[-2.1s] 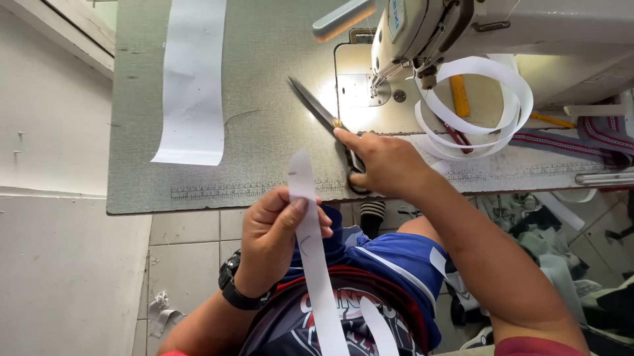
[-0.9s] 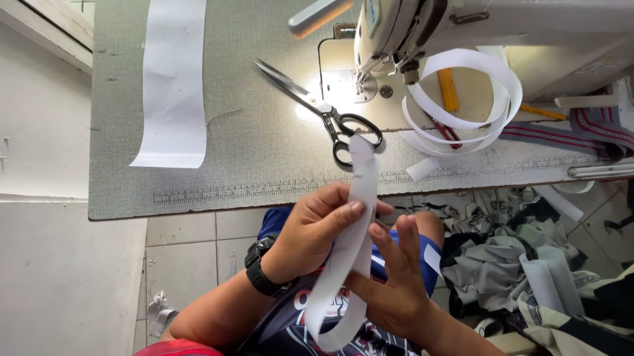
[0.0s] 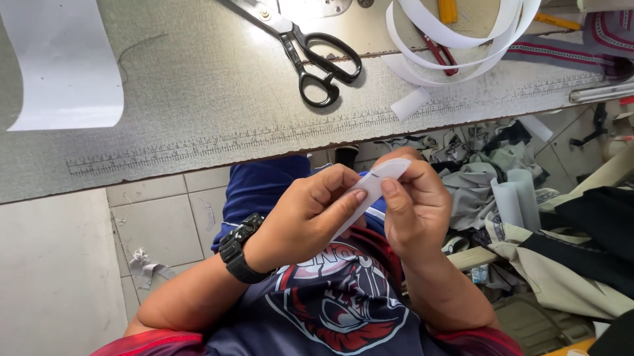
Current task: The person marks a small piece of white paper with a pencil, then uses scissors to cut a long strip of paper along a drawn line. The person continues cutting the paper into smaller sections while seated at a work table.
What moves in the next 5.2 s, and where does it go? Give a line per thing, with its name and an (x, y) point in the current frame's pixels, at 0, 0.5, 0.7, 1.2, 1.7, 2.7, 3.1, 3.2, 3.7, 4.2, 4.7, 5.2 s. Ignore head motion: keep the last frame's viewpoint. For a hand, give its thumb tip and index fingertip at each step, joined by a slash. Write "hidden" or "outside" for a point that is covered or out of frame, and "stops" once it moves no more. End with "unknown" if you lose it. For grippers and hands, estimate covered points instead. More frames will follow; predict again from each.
left hand: (360, 195)/(367, 199) (361, 197)/(361, 202) (360, 198)/(362, 203) (361, 198)/(363, 203) (362, 198)/(362, 204) (356, 179)/(360, 188) (358, 181)/(360, 191) (359, 184)/(361, 194) (361, 189)/(361, 196) stops
right hand: (387, 176)/(382, 177) (396, 180)/(390, 183) (395, 180)/(391, 183) (393, 181)/(391, 183) (389, 183)/(389, 185) (389, 184)/(376, 181) (387, 186)/(375, 181) (388, 186)/(378, 180) (386, 187)/(379, 184) (383, 189)/(376, 185) stops

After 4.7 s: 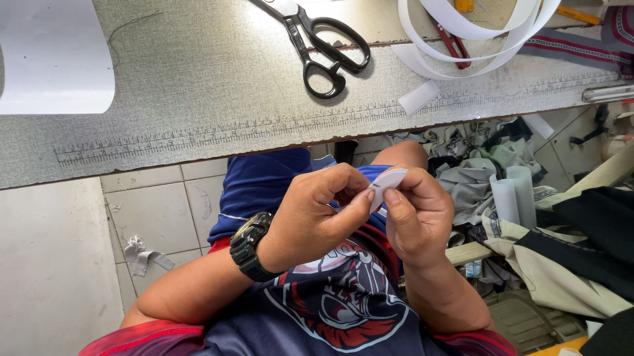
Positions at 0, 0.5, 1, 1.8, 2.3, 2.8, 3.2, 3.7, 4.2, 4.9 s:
left hand: (370, 191)/(367, 198) (368, 191)/(367, 199) (372, 190)/(368, 198) (375, 202)/(375, 211) (371, 196)/(369, 216) (371, 193)/(362, 214) (365, 194)/(361, 215) (373, 199)/(366, 220) (370, 186)/(371, 187) (360, 186)/(362, 192)
right hand: (390, 189)/(384, 184) (389, 190)/(383, 187) (394, 186)/(384, 188) (407, 177)/(396, 186) (402, 178)/(393, 187) (399, 177)/(390, 184) (417, 175)/(394, 179) (407, 186)/(394, 178) (386, 179)/(381, 185) (378, 186)/(372, 190)

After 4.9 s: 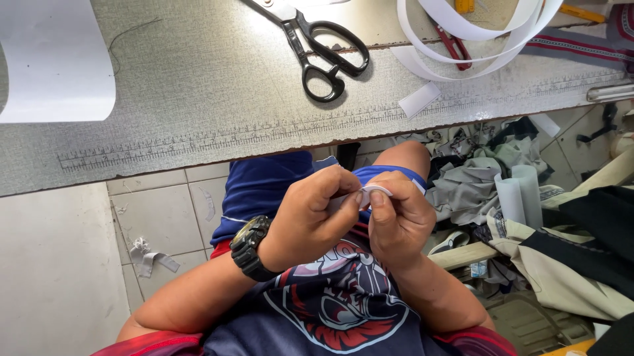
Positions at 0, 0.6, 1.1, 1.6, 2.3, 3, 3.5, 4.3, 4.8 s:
narrow white paper strip with rounded ends: (366, 198) (334, 197) (340, 198) (357, 211) (367, 217) (372, 216) (372, 228) (370, 240) (369, 237)
yellow pencil: (580, 14) (580, 14) (552, 9) (591, 134) (420, 209) (422, 209) (442, 222) (414, 183) (410, 181)
left hand: (358, 190)/(360, 196) (326, 195)/(322, 202) (332, 196)/(330, 201) (349, 207)/(348, 209) (358, 214)/(355, 221) (363, 214)/(360, 219) (362, 224)/(358, 227) (363, 234)/(359, 240) (365, 232)/(360, 237)
right hand: (376, 190)/(370, 194) (570, 53)/(558, 59) (556, 16)/(568, 25) (618, 139)/(607, 120) (392, 218)/(390, 214) (397, 212)/(392, 216) (425, 217)/(414, 178) (406, 194)/(393, 200) (405, 191)/(391, 199)

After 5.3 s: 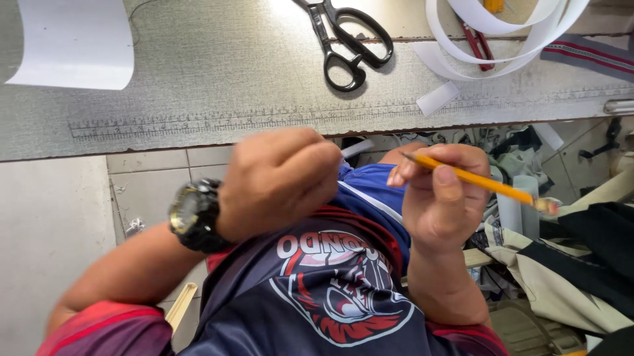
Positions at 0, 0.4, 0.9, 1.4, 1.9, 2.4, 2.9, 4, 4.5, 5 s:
narrow white paper strip with rounded ends: (349, 150) (160, 110) (165, 111) (167, 113) (167, 115) (169, 115) stops
yellow pencil: (479, 181) (370, 165) (337, 138) (328, 138) (330, 137) (338, 133) (335, 135) (336, 134) (337, 126) (336, 129)
left hand: (337, 161)/(332, 168) (264, 103)/(272, 113) (264, 104)/(262, 109) (259, 104)/(260, 105) (259, 105)/(259, 109) (258, 105)/(261, 109) (259, 104)/(260, 107) (258, 105)/(259, 109) (257, 106)/(259, 112) (258, 107)/(258, 115)
right hand: (437, 168)/(435, 157) (342, 137)/(331, 111) (298, 119)/(294, 115) (292, 117)/(289, 114) (294, 117)/(291, 115) (298, 117)/(294, 116) stops

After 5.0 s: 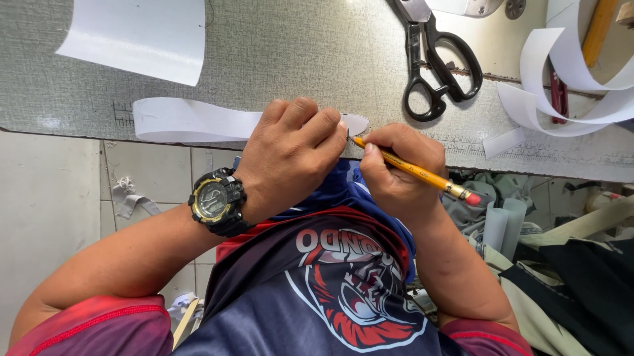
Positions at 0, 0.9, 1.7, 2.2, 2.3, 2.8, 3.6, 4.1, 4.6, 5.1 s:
narrow white paper strip with rounded ends: (241, 124) (237, 137) (354, 224) (336, 131) (338, 133) (338, 129) (338, 126) (338, 140) (328, 183) (333, 200)
yellow pencil: (414, 170) (454, 154) (453, 226) (431, 191) (422, 184) (412, 160) (410, 156) (418, 162) (362, 101) (385, 74)
left hand: (336, 130)/(333, 137) (333, 162)/(339, 137) (364, 204)/(367, 201) (318, 138)/(341, 122) (318, 136)/(339, 127) (311, 138)/(349, 131) (313, 139)/(347, 132) (316, 141)/(344, 136) (322, 187)/(340, 145) (343, 181)/(342, 166)
right hand: (374, 142)/(366, 145) (413, 137)/(404, 136) (410, 187)/(410, 192) (404, 149)/(414, 122) (388, 145)/(396, 128) (365, 126)/(365, 129) (365, 123)/(365, 127) (377, 127)/(378, 122) (380, 119)/(394, 101) (392, 86)/(408, 113)

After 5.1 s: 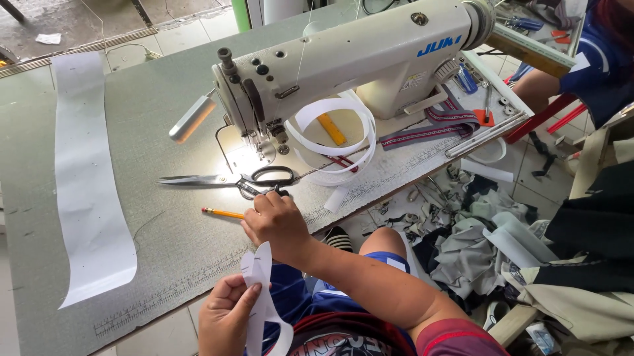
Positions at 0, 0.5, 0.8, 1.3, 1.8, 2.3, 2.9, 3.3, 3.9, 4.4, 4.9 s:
narrow white paper strip with rounded ends: (261, 305) (265, 282) (288, 269) (306, 258) (309, 247) (328, 262) (396, 203) (371, 169) (382, 157) (370, 157) (356, 167)
left hand: (257, 287)/(254, 278) (255, 258)/(258, 258) (284, 249)/(283, 235) (308, 261)/(317, 266) (313, 264)/(312, 271) (324, 253)/(329, 248) (398, 226)/(397, 226) (381, 199)/(374, 195) (339, 165)/(340, 166) (343, 148)/(342, 143) (330, 191)/(334, 180)
right hand: (246, 218)/(260, 224) (283, 223)/(276, 230) (294, 234)/(299, 235) (314, 220)/(318, 227) (313, 226)/(323, 239) (410, 195)/(396, 194) (399, 139)/(394, 137) (383, 164)/(390, 142) (393, 116)/(387, 104) (379, 112)/(384, 107) (372, 144)/(380, 129)

